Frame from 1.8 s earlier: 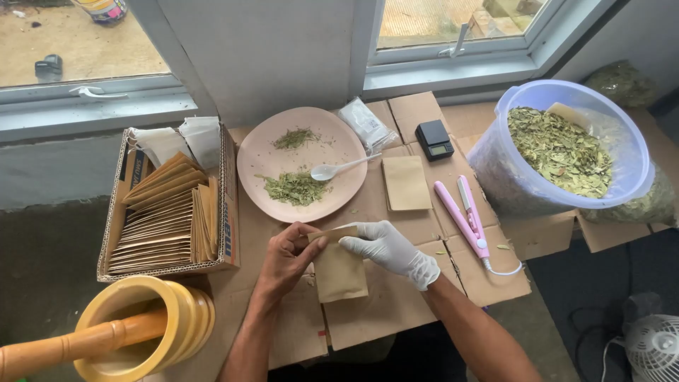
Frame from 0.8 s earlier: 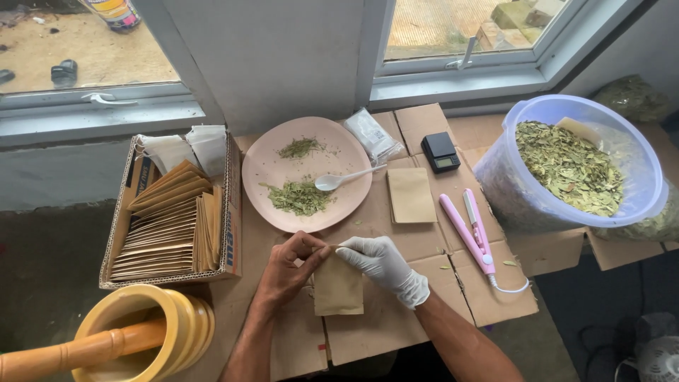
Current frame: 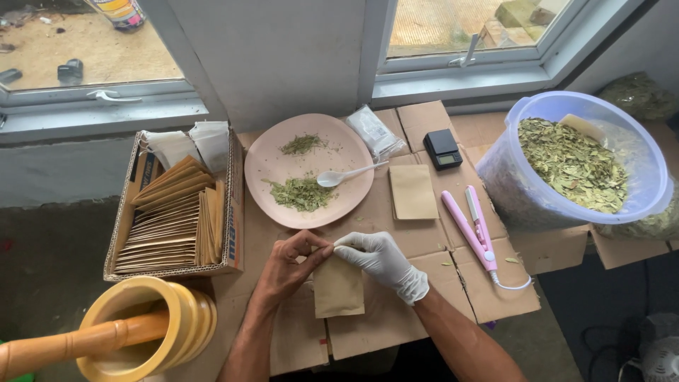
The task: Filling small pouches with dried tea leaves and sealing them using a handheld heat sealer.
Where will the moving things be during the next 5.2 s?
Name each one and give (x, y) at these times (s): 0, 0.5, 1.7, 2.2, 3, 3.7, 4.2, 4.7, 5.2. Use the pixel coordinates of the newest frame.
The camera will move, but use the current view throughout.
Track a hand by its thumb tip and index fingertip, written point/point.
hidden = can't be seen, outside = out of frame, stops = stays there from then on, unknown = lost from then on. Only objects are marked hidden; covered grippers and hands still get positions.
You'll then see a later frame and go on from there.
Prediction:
brown paper pouch: (338, 284) (335, 273) (336, 232) (334, 228) (344, 239) (344, 236) (343, 236) (344, 235) (348, 241)
pink handheld heat sealer: (473, 231) (473, 231) (472, 224) (485, 214) (387, 229) (375, 227) (375, 224) (376, 226) (377, 233)
left hand: (331, 247)/(333, 243) (325, 241)/(328, 238) (316, 233)/(322, 223) (315, 236)/(320, 228) (332, 249)/(333, 237) (331, 248)/(333, 238) (329, 247)/(332, 237) (328, 246)/(331, 235) (331, 249)/(334, 239)
right hand: (335, 249)/(330, 248) (342, 245)/(338, 244) (462, 242)/(496, 218) (483, 232)/(492, 215) (378, 252)/(381, 207) (371, 242)/(373, 217) (371, 235)/(370, 218) (371, 235)/(367, 226) (374, 235)/(373, 251)

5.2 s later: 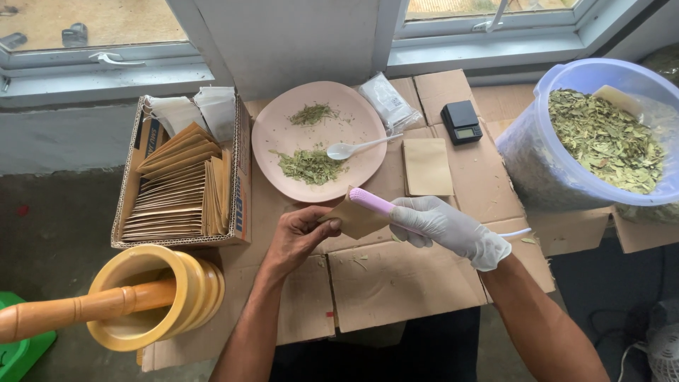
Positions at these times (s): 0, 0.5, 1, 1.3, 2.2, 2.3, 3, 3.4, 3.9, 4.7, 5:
pink handheld heat sealer: (388, 208) (389, 211) (389, 203) (389, 203) (388, 197) (389, 196) (390, 193) (388, 196) stops
left hand: (340, 223)/(343, 213) (341, 224)/(345, 216) (341, 225)/(345, 213) (341, 224)/(347, 209) (332, 209)/(345, 201) (335, 209)/(345, 198) (332, 206)/(342, 197) (334, 205)/(338, 190) (337, 210)/(332, 183) (336, 207)/(339, 199) (336, 208)/(339, 199)
right hand: (385, 210)/(383, 226) (385, 212)/(393, 235) (383, 216)/(385, 196) (386, 213)/(390, 192) stops

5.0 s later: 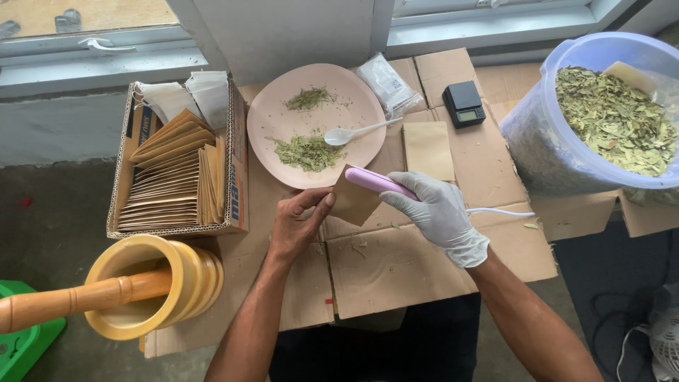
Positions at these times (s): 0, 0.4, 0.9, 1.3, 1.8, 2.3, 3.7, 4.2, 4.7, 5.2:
brown paper pouch: (355, 196) (355, 198) (354, 199) (355, 198) (355, 199) (354, 200) (354, 193) (341, 184) stops
pink handheld heat sealer: (387, 186) (387, 185) (387, 186) (386, 185) (387, 187) (386, 187) (405, 176) (488, 162) (487, 166) (492, 182)
left hand: (333, 196)/(336, 187) (332, 195)/(336, 186) (331, 195)/(336, 186) (331, 196)/(336, 187) (332, 195)/(337, 188) (331, 195)/(337, 188) (326, 194)/(334, 188) (313, 187)/(321, 181) stops
right hand: (382, 196)/(386, 177) (381, 195)/(384, 176) (381, 196)/(384, 178) (380, 196)/(384, 177) (381, 197)/(384, 178) (380, 197)/(383, 179) (399, 194)/(405, 161) (475, 181)/(504, 159) (471, 183)/(504, 165) (424, 187)/(425, 175)

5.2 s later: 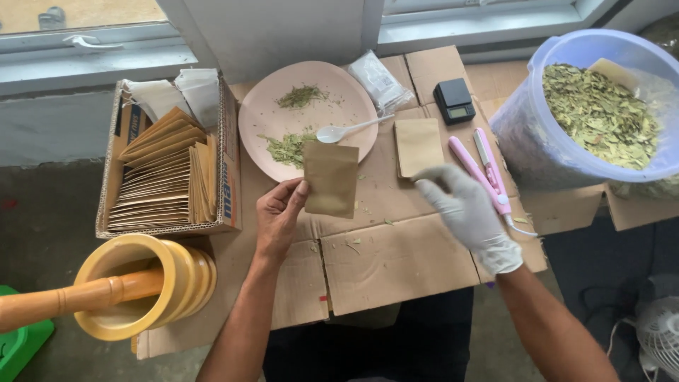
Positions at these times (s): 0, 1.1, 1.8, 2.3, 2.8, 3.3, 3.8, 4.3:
brown paper pouch: (330, 179) (312, 173) (151, 92) (86, 70) (130, 114) (153, 103) (163, 98) (174, 107)
left hand: (307, 181)/(316, 175) (350, 233)/(308, 157) (165, 112)/(135, 68) (86, 83)/(95, 80) (102, 88)/(104, 79) (122, 86)/(139, 91) (163, 47)/(125, 71) (179, 56)/(120, 66)
right hand: (417, 182)/(417, 171) (321, 188)/(328, 193) (320, 172)/(312, 166) (401, 167)/(392, 164) (399, 177)/(388, 175) (406, 181)/(396, 182) (411, 185)/(400, 184) (411, 188)/(401, 187)

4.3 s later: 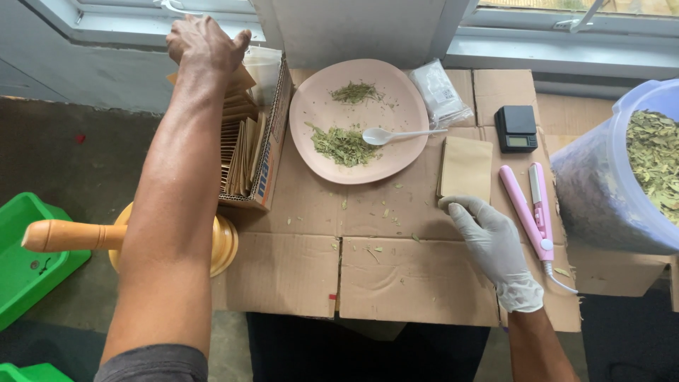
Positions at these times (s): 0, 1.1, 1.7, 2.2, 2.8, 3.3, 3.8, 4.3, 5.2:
brown paper pouch: (238, 80) (226, 112) (230, 121) (228, 117) (225, 104) hidden hidden hidden hidden
left hand: (253, 32)/(199, 32) (250, 86)/(241, 107) (260, 88)/(236, 116) (241, 79)/(230, 105) (240, 58)/(230, 88) (243, 69)/(239, 45) (264, 86)/(256, 55) (256, 68)/(251, 58) (293, 62)/(294, 62)

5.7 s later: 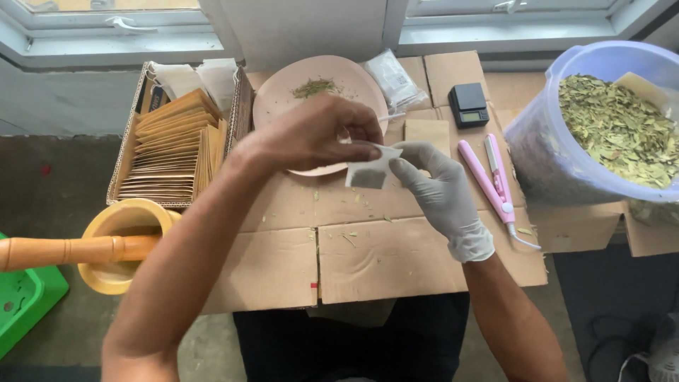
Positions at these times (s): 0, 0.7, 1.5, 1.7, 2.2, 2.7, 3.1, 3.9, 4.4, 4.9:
pink handheld heat sealer: (491, 179) (491, 179) (491, 179) (491, 179) (491, 179) (483, 172) (497, 171) (394, 187) (385, 190) (377, 191)
white filled tea bag: (370, 168) (378, 200) (357, 199) (353, 201) (363, 186) (338, 155) (342, 168) (352, 195) (353, 199) (343, 195)
left hand: (375, 155)/(380, 148) (353, 189)/(355, 181) (361, 270)/(352, 205) (352, 229)/(324, 170) (354, 199)/(316, 143) (327, 169)/(303, 114) (335, 180)/(306, 126) (347, 201)/(343, 145) (345, 202)/(349, 148) (343, 197)/(338, 139)
right hand: (388, 162)/(390, 149) (387, 183)/(383, 184) (363, 180)/(361, 181) (362, 182)/(360, 181) (383, 173)/(383, 164) (462, 190)/(506, 163) (490, 190)/(505, 167) (381, 204)/(390, 175) (375, 202)/(380, 182) (367, 199)/(371, 182)

